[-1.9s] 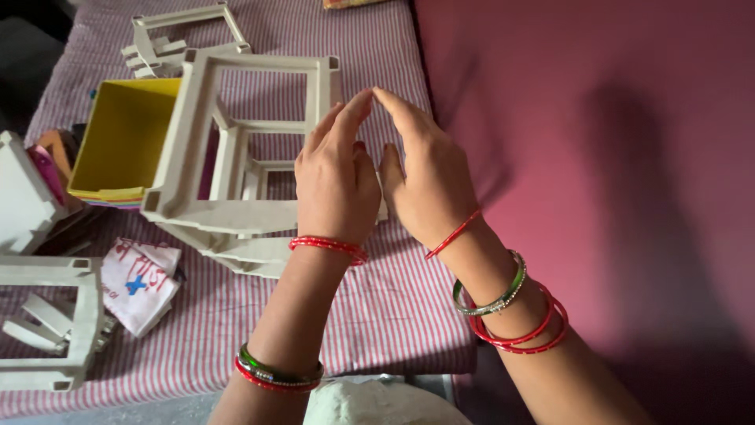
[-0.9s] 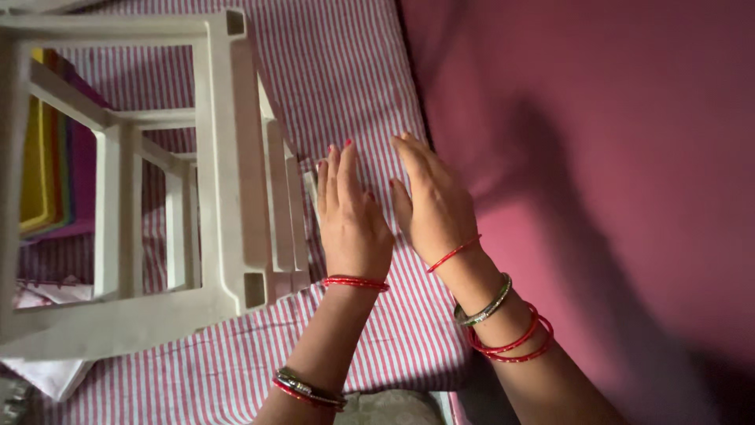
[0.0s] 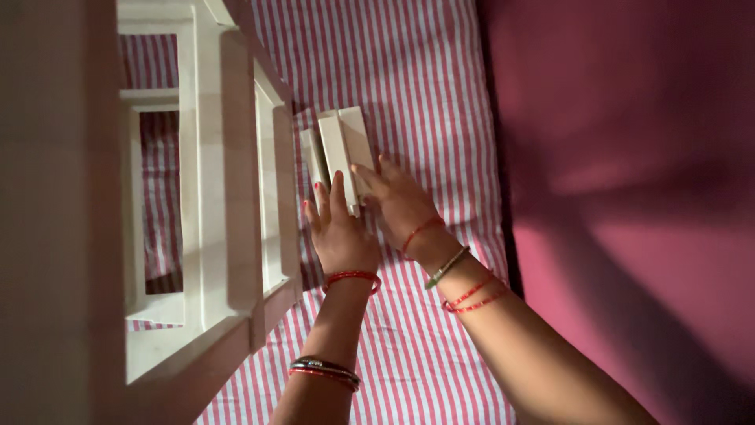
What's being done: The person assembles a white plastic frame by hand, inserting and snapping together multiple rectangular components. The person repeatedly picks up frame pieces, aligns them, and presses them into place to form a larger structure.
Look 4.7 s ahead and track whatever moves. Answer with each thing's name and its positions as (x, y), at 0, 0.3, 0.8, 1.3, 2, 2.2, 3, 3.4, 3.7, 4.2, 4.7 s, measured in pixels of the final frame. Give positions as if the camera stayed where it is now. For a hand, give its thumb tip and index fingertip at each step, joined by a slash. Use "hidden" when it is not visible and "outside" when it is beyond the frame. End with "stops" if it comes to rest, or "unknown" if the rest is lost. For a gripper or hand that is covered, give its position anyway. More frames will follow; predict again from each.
white hollow plastic leg: (356, 144) (356, 144) (355, 145) (358, 98) (439, 9) outside hidden hidden outside (207, 392) (195, 361)
left hand: (359, 209)/(335, 173) (345, 215)/(337, 173) (352, 214)/(342, 178) (355, 165)/(347, 151) (400, 141)/(391, 89) (409, 157)/(401, 75) unknown
right hand: (373, 197)/(360, 170) (349, 206)/(348, 175) (353, 181)/(376, 158) (363, 154)/(365, 141) (427, 136)/(437, 81) (462, 159)/(483, 71) unknown

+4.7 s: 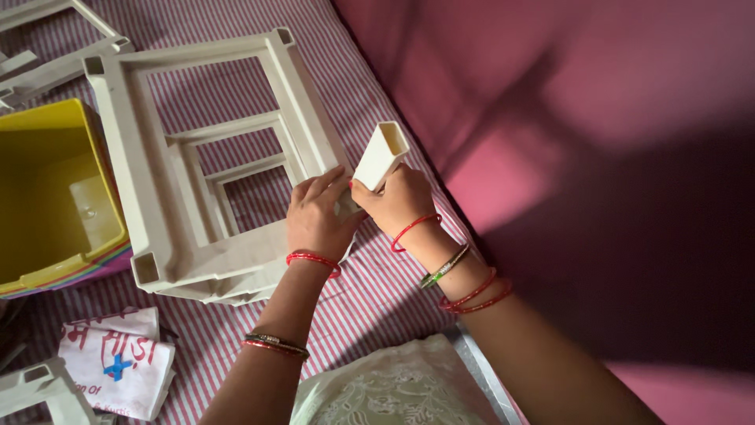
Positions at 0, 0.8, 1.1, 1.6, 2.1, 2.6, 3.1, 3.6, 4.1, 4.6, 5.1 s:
white hollow plastic leg: (379, 159) (377, 156) (371, 156) (370, 160) (363, 164) (366, 174) (366, 173) (362, 175) (361, 171) (357, 173) (359, 180)
left hand: (364, 216)/(349, 175) (367, 219)/(349, 176) (370, 210)/(349, 177) (359, 210)/(352, 175) (358, 214)/(347, 179) (358, 217)/(346, 180) (357, 218)/(346, 180) (355, 220)/(344, 185) stops
right hand: (353, 184)/(369, 182) (352, 188)/(372, 184) (351, 188)/(377, 181) (350, 210)/(365, 180) (350, 211)/(360, 178) (350, 215)/(365, 191) (349, 215)/(366, 192) (346, 218)/(364, 193) (347, 216)/(366, 191) (348, 218)/(362, 188) (354, 223)/(358, 192)

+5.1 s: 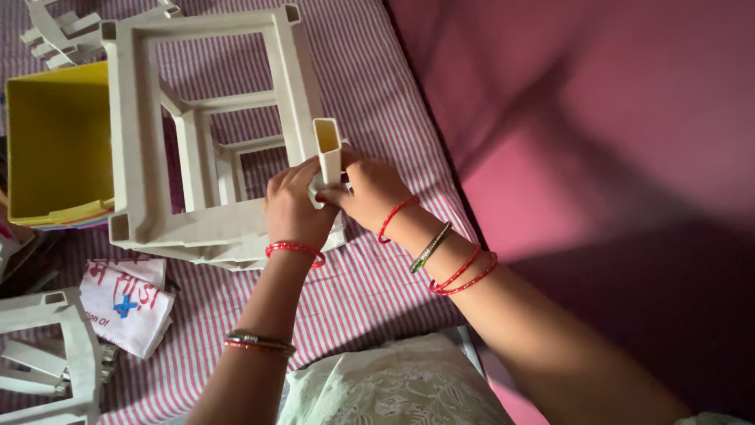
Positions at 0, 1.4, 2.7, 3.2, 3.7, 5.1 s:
white hollow plastic leg: (329, 153) (376, 113) stops
white hollow plastic leg: hidden (362, 168) (362, 168) (362, 168) (363, 164) (439, 17)
left hand: (331, 196)/(320, 160) (398, 181)/(388, 150) (390, 165)/(365, 140) (393, 188)/(368, 162) (385, 195)/(364, 167) (443, 69)/(435, 43)
right hand: (319, 194)/(328, 166) (425, 151)/(417, 136) (407, 164)/(404, 149) (394, 170)/(393, 155) (381, 178)/(384, 161) (452, 56)/(449, 59)

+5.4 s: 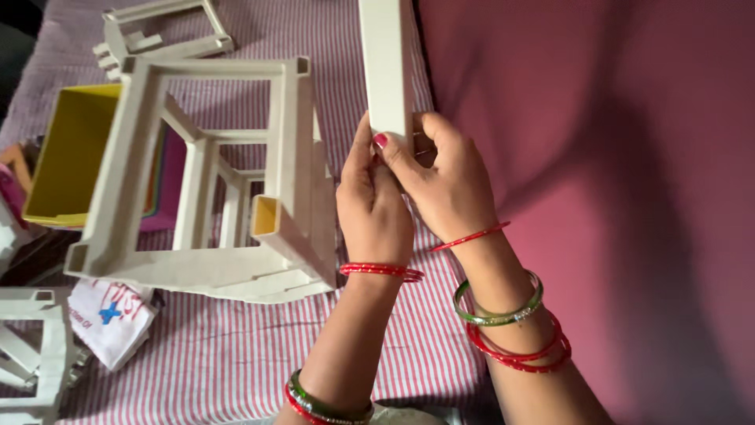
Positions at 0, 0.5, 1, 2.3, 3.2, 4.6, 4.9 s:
white hollow plastic leg: (387, 68) (250, 61) (106, 99) (143, 226) (150, 224) (143, 204) (136, 229)
left hand: (379, 158)/(373, 113) (260, 196)/(223, 126) (117, 239)/(49, 156) (151, 272)/(124, 233) (158, 275)/(135, 237) (180, 274)/(145, 238) (181, 273)/(143, 238)
right hand: (385, 138)/(392, 135) (222, 152)/(249, 143) (63, 191)/(103, 175) (82, 256)/(110, 229) (102, 257)/(128, 248) (119, 265)/(135, 239) (104, 270)/(107, 252)

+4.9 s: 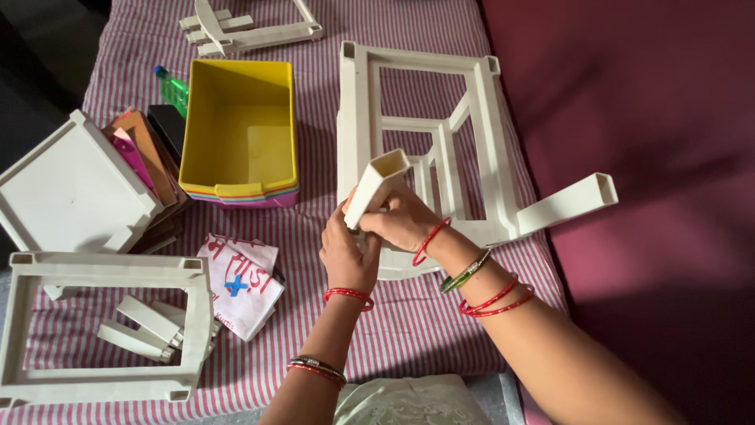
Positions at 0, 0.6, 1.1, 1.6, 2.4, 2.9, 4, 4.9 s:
white hollow plastic leg: (374, 189) (374, 186) (374, 175) (362, 178) (363, 204) (362, 201) (342, 202) (342, 202)
left hand: (376, 235)/(345, 202) (378, 239)/(349, 204) (373, 239)/(344, 205) (377, 240)/(346, 208) (378, 241)/(358, 212) (376, 240)/(361, 216) (333, 210)/(323, 170) (529, 176)/(542, 126)
right hand: (356, 223)/(347, 208) (347, 230)/(355, 202) (346, 227)/(357, 195) (348, 233)/(355, 201) (345, 240)/(357, 214) (345, 240)/(358, 216) (380, 204)/(380, 163) (568, 166)/(589, 112)

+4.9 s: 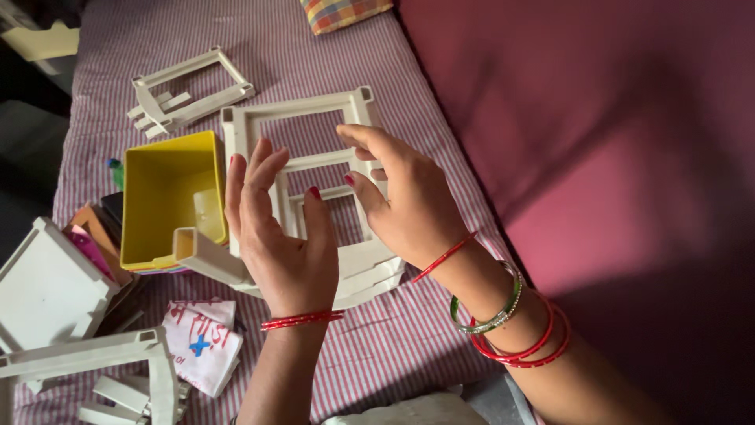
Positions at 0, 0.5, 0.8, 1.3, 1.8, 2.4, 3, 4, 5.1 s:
white hollow plastic leg: hidden (401, 205) (401, 205) (401, 205) (401, 205) (401, 205) (401, 205) (398, 201) (428, 143)
left hand: (308, 198)/(283, 155) (435, 156)/(418, 112) (493, 143)/(485, 99) (494, 131)/(503, 92) (488, 150)/(494, 113) (469, 194)/(455, 168) (433, 208)/(420, 187) (432, 217)/(415, 195) (448, 149)/(434, 144)
right hand: (349, 178)/(343, 127) (473, 136)/(472, 86) (523, 121)/(524, 77) (526, 114)/(532, 71) (523, 137)/(523, 104) (471, 172)/(471, 148) (439, 192)/(435, 176) (411, 210)/(402, 202) (449, 145)/(449, 126)

